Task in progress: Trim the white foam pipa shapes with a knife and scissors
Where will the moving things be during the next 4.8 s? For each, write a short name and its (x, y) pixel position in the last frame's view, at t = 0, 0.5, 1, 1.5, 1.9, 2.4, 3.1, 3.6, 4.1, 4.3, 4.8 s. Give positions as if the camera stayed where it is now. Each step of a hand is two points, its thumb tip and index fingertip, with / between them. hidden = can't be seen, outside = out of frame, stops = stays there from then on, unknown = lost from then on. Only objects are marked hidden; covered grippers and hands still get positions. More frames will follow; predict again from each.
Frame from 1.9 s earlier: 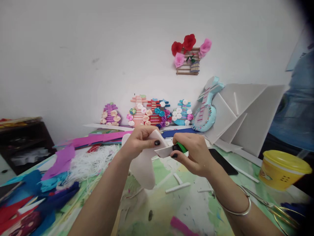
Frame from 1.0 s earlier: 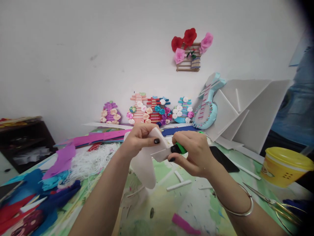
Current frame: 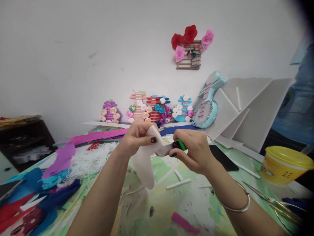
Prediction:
white foam pipa shape: (143, 163) (144, 165) (144, 165) (145, 164) (144, 166) (145, 165) (146, 165) (146, 166) (147, 167) stops
left hand: (159, 139)/(157, 141) (165, 144)/(165, 145) (164, 144)/(166, 147) (164, 143)/(166, 146) (165, 146)/(166, 149) (164, 145)/(166, 148) (168, 149)/(168, 150) (169, 151)/(168, 150) (173, 155)/(172, 153) (172, 153)/(172, 153) (177, 155)/(175, 156)
right hand: (168, 151)/(179, 148) (167, 153)/(178, 150) (169, 150)/(178, 148) (171, 148)/(177, 146) (168, 151)/(177, 149) (174, 146)/(178, 148) (174, 145)/(177, 147) (175, 143)/(178, 146) stops

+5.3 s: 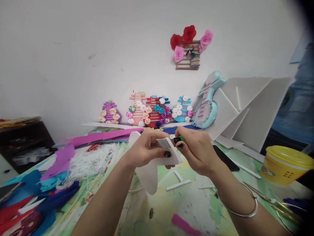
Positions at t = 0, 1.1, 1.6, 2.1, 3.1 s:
white foam pipa shape: (147, 170) (147, 151) (154, 149) (166, 136) (163, 135)
green utility knife: (180, 139) (186, 151) (186, 151) (192, 145) hidden
left hand: (177, 155)/(175, 154) (144, 123)/(144, 113) (146, 133)/(145, 128) (150, 137)/(149, 136) (154, 149)/(151, 145)
right hand: (176, 141)/(179, 145) (170, 148)/(175, 146) (174, 142)/(178, 141) (186, 134)/(185, 133) unknown

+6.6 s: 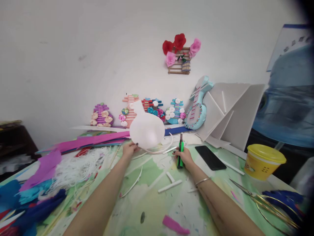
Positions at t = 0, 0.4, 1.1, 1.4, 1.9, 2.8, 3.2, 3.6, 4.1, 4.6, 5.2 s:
white foam pipa shape: (146, 128) (145, 118) (147, 118) (147, 118) (152, 127) (151, 149) (155, 180) (159, 178) (154, 186) (150, 185) (151, 190)
green utility knife: (181, 152) (178, 152) (177, 153) (177, 152) (181, 149) (180, 140) (175, 147) (185, 161) (171, 172) (175, 184) (172, 182)
left hand: (137, 141)/(138, 141) (137, 124)/(136, 124) unknown
right hand: (175, 148)/(174, 147) (173, 153)/(173, 149) (173, 152)/(172, 150) (173, 153)/(172, 150) (175, 147)/(177, 146) (182, 129)/(173, 137) (175, 147)/(169, 147) (172, 169)/(177, 172) (168, 178)/(163, 168) (175, 189)/(167, 174) (174, 188)/(163, 176)

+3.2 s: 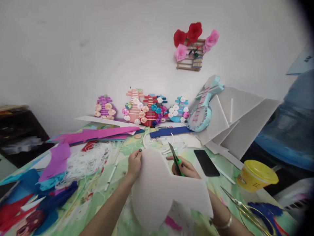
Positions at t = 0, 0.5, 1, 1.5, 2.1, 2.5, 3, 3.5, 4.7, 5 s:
white foam pipa shape: (156, 189) (159, 187) (155, 195) (151, 195) (152, 200) (151, 203) (151, 204) (153, 206) (152, 204) (154, 209)
green utility knife: (176, 162) (184, 177) (171, 187) (174, 200) (171, 199) (174, 201) (174, 203) (177, 204) (177, 210) (179, 212)
left hand: (142, 151)/(142, 156) (150, 146)/(148, 155) (165, 146)/(157, 156) (160, 147)/(155, 156) (164, 148)/(156, 157) (166, 152)/(157, 158) (166, 154)/(157, 160) (167, 157)/(160, 163) (168, 157)/(157, 162) (175, 161)/(162, 169)
right hand: (177, 164)/(171, 159) (172, 183)/(176, 185) (168, 193)/(164, 180) (174, 207)/(167, 188) (172, 205)/(163, 190) (167, 206)/(164, 201) (171, 210)/(164, 190) (170, 212)/(164, 194) (168, 221)/(163, 196) (171, 222)/(165, 199)

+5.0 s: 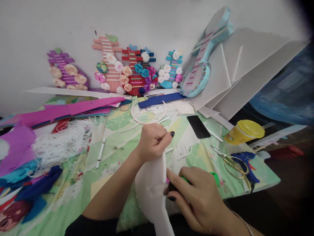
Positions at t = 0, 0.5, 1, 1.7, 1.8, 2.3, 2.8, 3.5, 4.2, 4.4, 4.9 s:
white foam pipa shape: (152, 191) (154, 196) (153, 198) (153, 197) (152, 197) (153, 198) (152, 197) (149, 177) (141, 173) stops
green utility knife: (181, 184) (182, 187) (184, 184) (182, 178) (180, 177) (178, 173) (180, 171) (173, 172) (168, 168) (170, 171) (167, 169)
left hand: (173, 133)/(157, 144) (176, 140)/(159, 149) (179, 142)/(163, 152) (179, 143)/(162, 151) (179, 143)/(162, 151) (180, 143)/(163, 151) (175, 138)/(166, 152) (156, 120)/(145, 131) (149, 122)/(137, 129) (152, 125)/(140, 130) (152, 127)/(140, 131)
right hand: (172, 194)/(163, 173) (172, 198)/(165, 177) (171, 195)/(165, 174) (173, 188)/(165, 167) (175, 184)/(167, 164) (175, 179)/(167, 162) (178, 177)/(169, 161) (165, 182)/(157, 161) (158, 176)/(153, 158) (163, 176)/(157, 159) (156, 179)/(150, 159)

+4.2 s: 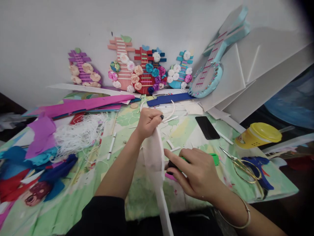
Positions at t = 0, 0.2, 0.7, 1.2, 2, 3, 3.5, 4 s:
white foam pipa shape: (154, 165) (156, 165) (155, 165) (155, 165) (155, 165) (145, 152) (141, 148) (168, 124)
green utility knife: (181, 163) (182, 165) (179, 163) (180, 161) (180, 156) (185, 144) (183, 149) (206, 123)
left hand: (163, 117)/(151, 123) (165, 120)/(154, 124) (165, 122)/(154, 125) stops
right hand: (170, 169)/(165, 152) (174, 170)/(169, 153) (169, 171)/(163, 152) (171, 169)/(165, 150) (173, 162)/(167, 145) (175, 144)/(175, 139) (170, 140)/(172, 136) (195, 116)/(198, 115)

